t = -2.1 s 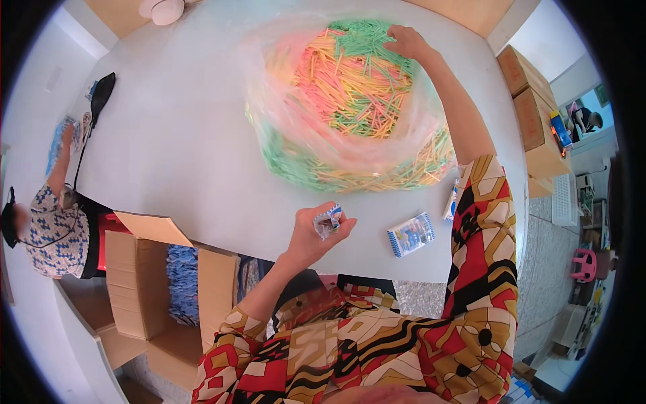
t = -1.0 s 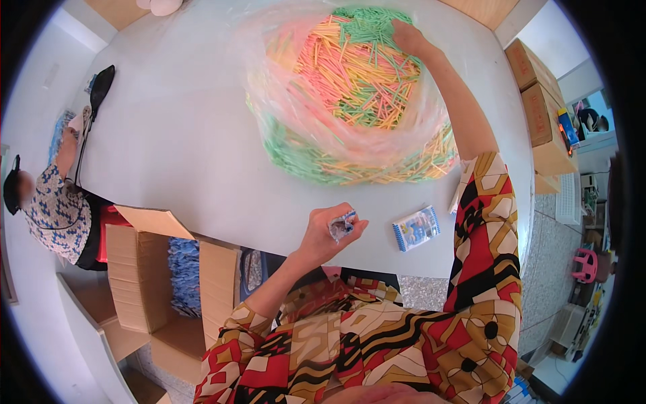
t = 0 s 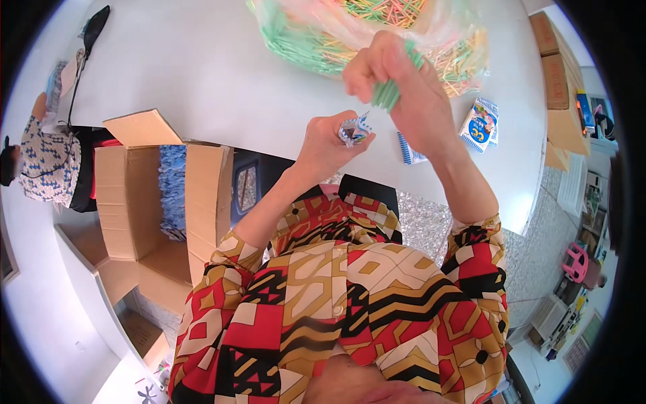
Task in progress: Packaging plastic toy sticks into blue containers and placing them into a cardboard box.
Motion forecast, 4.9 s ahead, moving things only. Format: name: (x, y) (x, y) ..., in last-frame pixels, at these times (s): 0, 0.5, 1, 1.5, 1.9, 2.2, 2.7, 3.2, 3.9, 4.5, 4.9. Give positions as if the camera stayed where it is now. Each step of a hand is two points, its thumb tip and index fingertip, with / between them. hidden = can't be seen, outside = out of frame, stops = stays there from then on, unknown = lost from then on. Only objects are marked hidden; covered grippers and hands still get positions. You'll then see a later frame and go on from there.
blue and white plastic packet: (353, 131) (357, 136) (359, 137) (362, 136) (360, 136) (356, 128) (343, 129) (345, 114) (337, 106) (271, 93) (255, 88)
bunch of green plastic sticks: (394, 81) (374, 113) (379, 116) (380, 118) (375, 123) (357, 121) (339, 124) (342, 110) hidden hidden hidden
left hand: (370, 139)/(355, 137) (366, 141)/(353, 137) (366, 143)/(352, 138) (366, 143)/(352, 136) (367, 147)/(358, 135) (370, 146)/(362, 129) (361, 149)/(361, 117) (343, 136)/(339, 94) (319, 114)/(316, 107) (264, 103)/(265, 98) (246, 94)/(239, 88)
right hand: (387, 40)/(387, 79) (366, 85)/(358, 112) (378, 77)/(376, 112) (381, 83)/(374, 119) (362, 104)/(353, 123) (365, 125)/(337, 107) (363, 125)/(349, 119) (359, 116)/(354, 110) (357, 103)/(356, 105) (328, 114)/(327, 108) (377, 125)/(377, 114)

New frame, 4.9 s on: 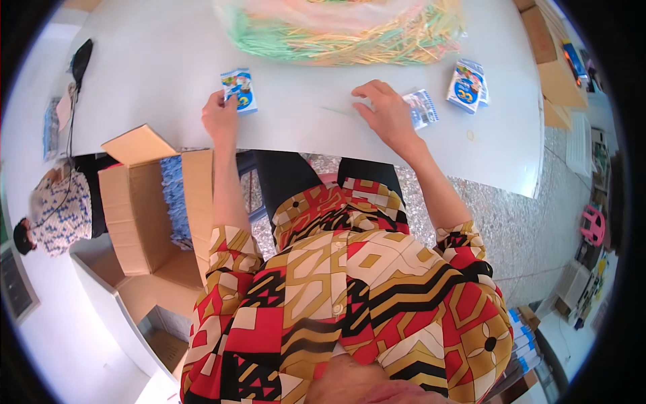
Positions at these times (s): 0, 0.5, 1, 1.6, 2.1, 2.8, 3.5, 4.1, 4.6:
blue and white plastic packet: (420, 109) (418, 113) (423, 112) (411, 120) (385, 111) (366, 124) (357, 122) (318, 69) (302, 63)
left hand: (232, 98)/(224, 94) (378, 124)/(372, 97) (394, 134)/(391, 104) (408, 153)/(402, 95) (386, 128)/(373, 122) (366, 131)/(356, 127) (373, 139)/(368, 105) (356, 101)/(342, 105) (344, 102)/(329, 112)
right hand: (360, 105)/(359, 95) (423, 119)/(433, 109) (426, 112)/(429, 108) (393, 122)/(417, 126) (385, 124)/(408, 118) (399, 130)/(380, 122) (376, 140)/(369, 132) (346, 68)/(337, 63) outside

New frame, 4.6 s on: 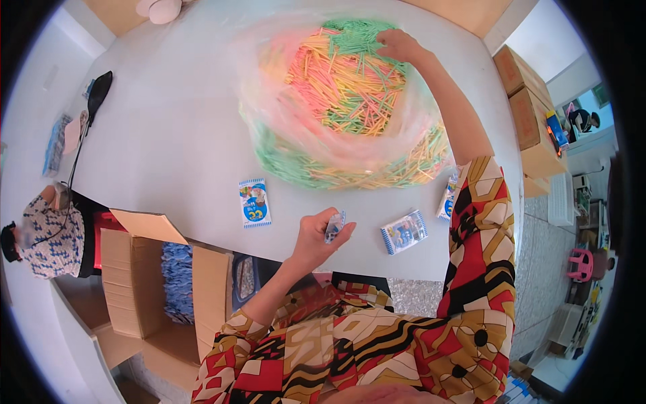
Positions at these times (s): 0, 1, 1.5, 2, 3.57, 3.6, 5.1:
blue and white plastic packet: (335, 226) (342, 235) (338, 230) (340, 209) (347, 210) (347, 210) (346, 197)
bunch of green plastic sticks: hidden (384, 32) (382, 55) (395, 106) (376, 206) (376, 206) (353, 197)
left hand: (350, 224)/(336, 234) (356, 234)/(338, 241) (351, 229)/(335, 238) (352, 214)/(336, 216) (361, 213)/(350, 207) (361, 214)/(351, 207) (356, 207)/(343, 193)
right hand: (381, 49)/(381, 42) (381, 42)/(387, 37) (370, 64)/(369, 59) (383, 116)/(379, 111) (366, 215)/(362, 203) (366, 214)/(362, 203) (372, 165)/(344, 176)

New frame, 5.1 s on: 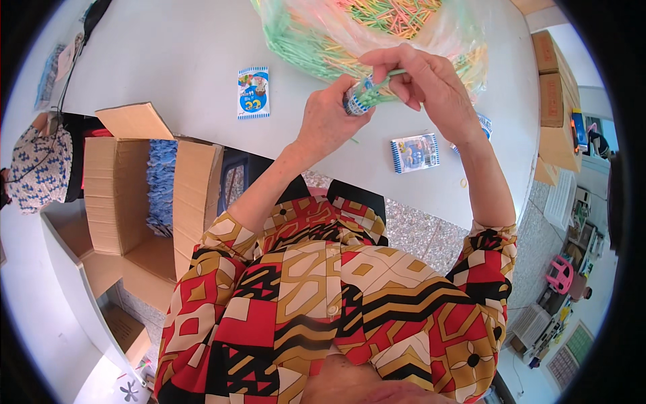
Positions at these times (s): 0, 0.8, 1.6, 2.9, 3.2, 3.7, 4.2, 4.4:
blue and white plastic packet: (360, 97) (351, 104) (333, 101) (241, 106) stops
bunch of green plastic sticks: (374, 87) (361, 89) (333, 99) hidden hidden hidden hidden hidden
left hand: (369, 111)/(357, 94) (359, 122)/(362, 96) (308, 103)/(313, 96) (390, 162)/(390, 132) (393, 167)/(394, 138) stops
right hand: (403, 53)/(366, 64) (375, 103)/(365, 90) (357, 105)/(354, 96) (421, 159)/(437, 147) (421, 159)/(436, 148) (433, 153)/(436, 149) (436, 153)/(438, 150) (434, 151)/(432, 149)

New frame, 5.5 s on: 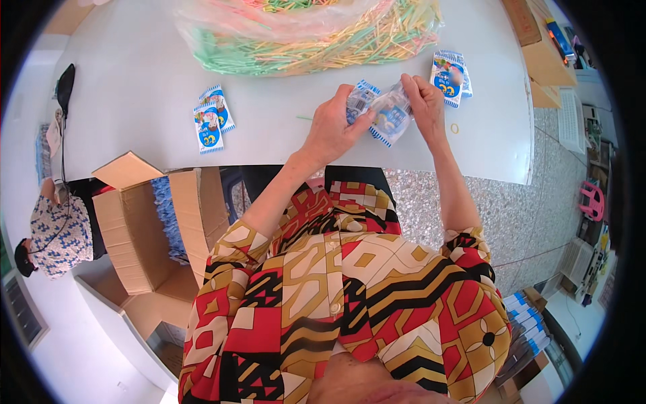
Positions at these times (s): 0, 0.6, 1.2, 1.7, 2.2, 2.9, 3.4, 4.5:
blue and white plastic packet: (376, 105) (351, 111) (331, 107) (316, 111) (295, 114) (276, 109) (270, 99) (265, 101)
left hand: (371, 116)/(357, 96) (358, 123)/(343, 98) (346, 116)/(330, 92) (333, 113)/(319, 94) (322, 108)/(310, 102) (310, 99)/(299, 97) (311, 93)/(301, 91) (303, 101)/(288, 108)
right hand: (399, 81)/(407, 100) (362, 107)/(361, 92) (347, 111)/(348, 96) (320, 119)/(327, 110) (311, 112)/(308, 107) (300, 106)/(296, 97) (296, 104)/(291, 99) outside

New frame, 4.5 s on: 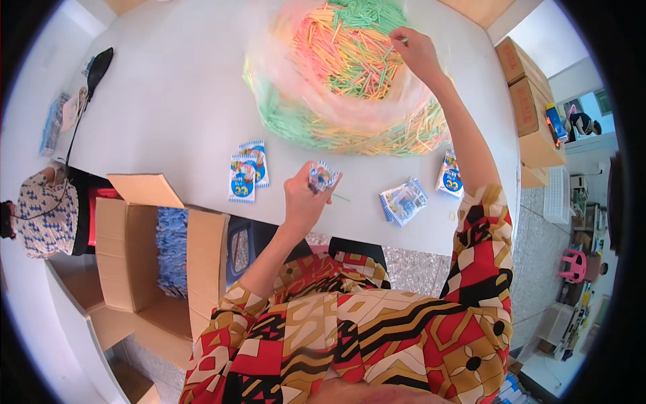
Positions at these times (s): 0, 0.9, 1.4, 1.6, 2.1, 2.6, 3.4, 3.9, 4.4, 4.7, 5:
blue and white plastic packet: (323, 177) (325, 185) (329, 187) (329, 187) (328, 185) (332, 173) (345, 184) (347, 179) (350, 177) (351, 168) (351, 153)
bunch of green plastic sticks: hidden (349, 18) (346, 19) (344, 18) (372, 23) (373, 116) (369, 148) (373, 181) (368, 165) (363, 154) (365, 141)
left hand: (338, 178)/(323, 181) (338, 186)/(324, 186) (340, 185)/(326, 190) (339, 191)/(328, 187) (337, 189)/(325, 188) (342, 177)/(327, 178) (352, 189)/(338, 180) (358, 191)/(354, 180) (351, 189)/(342, 177) (352, 180)/(342, 165) (350, 169)/(340, 153)
right hand: (393, 42)/(391, 36) (356, 24)/(354, 16) (350, 22)/(349, 18) (352, 21)/(352, 19) (372, 22)/(375, 28) (377, 108)/(371, 103) (369, 147)/(363, 140) (373, 187)/(370, 177) (368, 173)/(362, 162) (362, 163)/(355, 153) (368, 140)/(358, 135)

